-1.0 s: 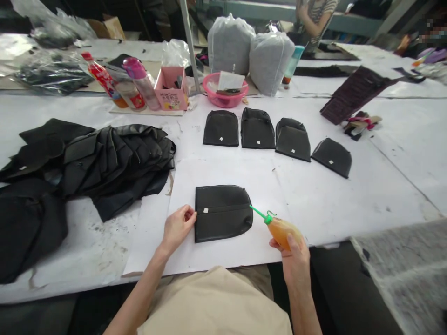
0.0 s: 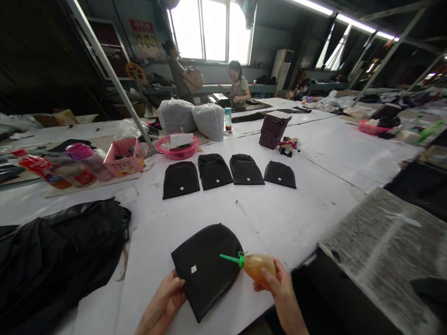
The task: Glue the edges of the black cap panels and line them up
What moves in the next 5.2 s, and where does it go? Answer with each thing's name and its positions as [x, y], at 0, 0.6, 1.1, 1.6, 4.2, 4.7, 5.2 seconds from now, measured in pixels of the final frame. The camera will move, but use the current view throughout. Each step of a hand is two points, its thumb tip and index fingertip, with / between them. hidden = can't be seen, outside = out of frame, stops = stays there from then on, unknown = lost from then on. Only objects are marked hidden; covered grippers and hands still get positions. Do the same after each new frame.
glue bottle with green nozzle: [259, 269] [291, 241] [290, 243] [288, 242] hidden [281, 236] [282, 238]
black cap panel with white sticker: [207, 267] [210, 232] [214, 168] [216, 176] [218, 182] stops
black cap panel with white sticker: hidden hidden hidden hidden [144, 268] [182, 283] [185, 282]
left hand: [189, 279]/[190, 263] [200, 238]/[198, 221] [216, 175]/[211, 173] [220, 185]/[216, 178] [150, 278]/[157, 273] [168, 282]/[159, 260] outside/[184, 308]
right hand: [264, 265]/[261, 259] [296, 241]/[292, 239] [292, 242]/[291, 239] [291, 242]/[290, 239] unknown

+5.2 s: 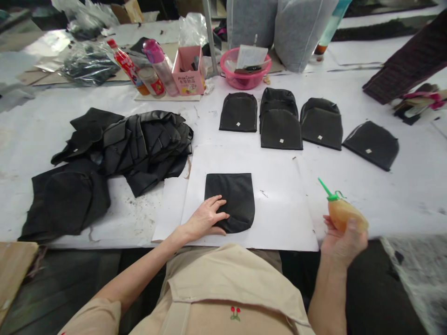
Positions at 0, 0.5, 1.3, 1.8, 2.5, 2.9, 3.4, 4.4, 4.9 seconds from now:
glue bottle with green nozzle: [345, 215] [309, 209] [305, 209] [309, 210] [301, 208] [282, 191] [280, 187] [278, 185] [279, 191]
black cap panel with white sticker: [230, 202] [229, 192] [229, 188] [238, 196] [232, 201] stops
left hand: [223, 231]/[227, 216] [221, 157]/[219, 159] [232, 177]/[231, 175] [225, 168]/[226, 168] [242, 184]/[242, 178] [245, 199]/[244, 177] stops
right hand: [347, 218]/[351, 216] [314, 211]/[312, 208] [310, 210]/[309, 210] [314, 211]/[311, 209] [304, 209]/[306, 209] [280, 194]/[292, 188] [274, 189]/[287, 181] [274, 187]/[284, 177] [275, 193]/[285, 182]

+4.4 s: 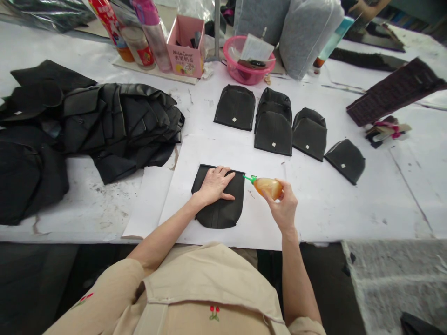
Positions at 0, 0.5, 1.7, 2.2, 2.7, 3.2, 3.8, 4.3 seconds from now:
glue bottle with green nozzle: [268, 188] [268, 194] [270, 217] [269, 226] [269, 234] [266, 239] [267, 247] [265, 250]
left hand: [232, 197]/[234, 175] [232, 197]/[234, 175] [232, 197]/[233, 175] [231, 196]/[234, 175] [231, 203]/[235, 187] [231, 220]/[231, 217] stops
right hand: [264, 190]/[274, 180] [264, 196]/[274, 186] [265, 220]/[277, 209] [265, 230]/[277, 219] [265, 237]/[277, 226] [263, 243]/[275, 231] [263, 250]/[276, 238] [262, 254]/[274, 241]

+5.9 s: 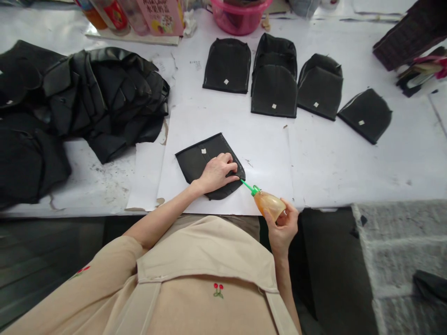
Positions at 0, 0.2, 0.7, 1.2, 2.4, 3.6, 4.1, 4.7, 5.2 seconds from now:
glue bottle with green nozzle: [270, 206] [268, 206] [267, 209] [265, 210] [254, 215] [246, 214] [245, 216] [248, 215] [265, 206]
left hand: [237, 177]/[233, 173] [236, 177]/[234, 173] [236, 177]/[233, 172] [236, 177]/[233, 172] [217, 189]/[219, 184] [219, 186]/[220, 181] [219, 185]/[221, 181] [211, 187]/[220, 179] [213, 185]/[221, 179]
right hand: [264, 210]/[280, 201] [262, 211]/[279, 201] [261, 214]/[278, 204] [259, 216]/[274, 203] [250, 221]/[263, 207] [240, 220]/[255, 207] [241, 221]/[254, 207] [246, 220]/[258, 207] [262, 211]/[276, 202]

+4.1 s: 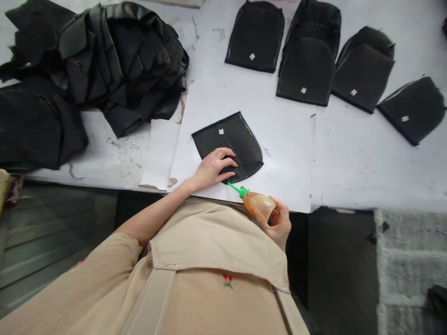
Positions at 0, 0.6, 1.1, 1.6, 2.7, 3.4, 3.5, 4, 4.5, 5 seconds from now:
glue bottle with green nozzle: [258, 207] [262, 206] [281, 200] [304, 206] [285, 210] [283, 211] [283, 211] [276, 210] [267, 209] [261, 205]
black cap panel with white sticker: [228, 148] [229, 149] [230, 148] [234, 148] [244, 151] stops
left hand: [234, 173]/[236, 169] [226, 173]/[236, 166] [228, 172]/[236, 167] [243, 172]/[246, 162] [255, 171]/[257, 159] [256, 171]/[257, 158] [256, 171]/[257, 158] [255, 170]/[256, 159] [255, 169]/[257, 159] [238, 148]/[241, 146]
right hand: [254, 211]/[268, 199] [260, 211]/[273, 200] [278, 204]/[293, 197] [307, 208]/[303, 202] [275, 213]/[300, 209] [273, 213]/[298, 209] [273, 214]/[298, 210] [266, 214]/[289, 208] [258, 210]/[279, 205] [252, 209]/[273, 201]

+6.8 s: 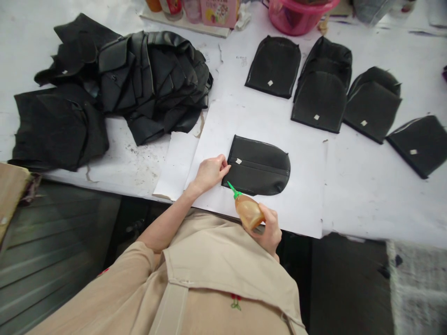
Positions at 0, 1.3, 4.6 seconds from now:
glue bottle with green nozzle: [249, 212] [346, 205] [341, 200]
black cap panel with white sticker: [258, 167] [272, 174] [393, 104]
left hand: [228, 167]/[225, 169] [243, 168]/[247, 160] [181, 129]/[178, 111]
right hand: [244, 218]/[258, 205] [355, 207]/[347, 201] [335, 201]/[345, 202]

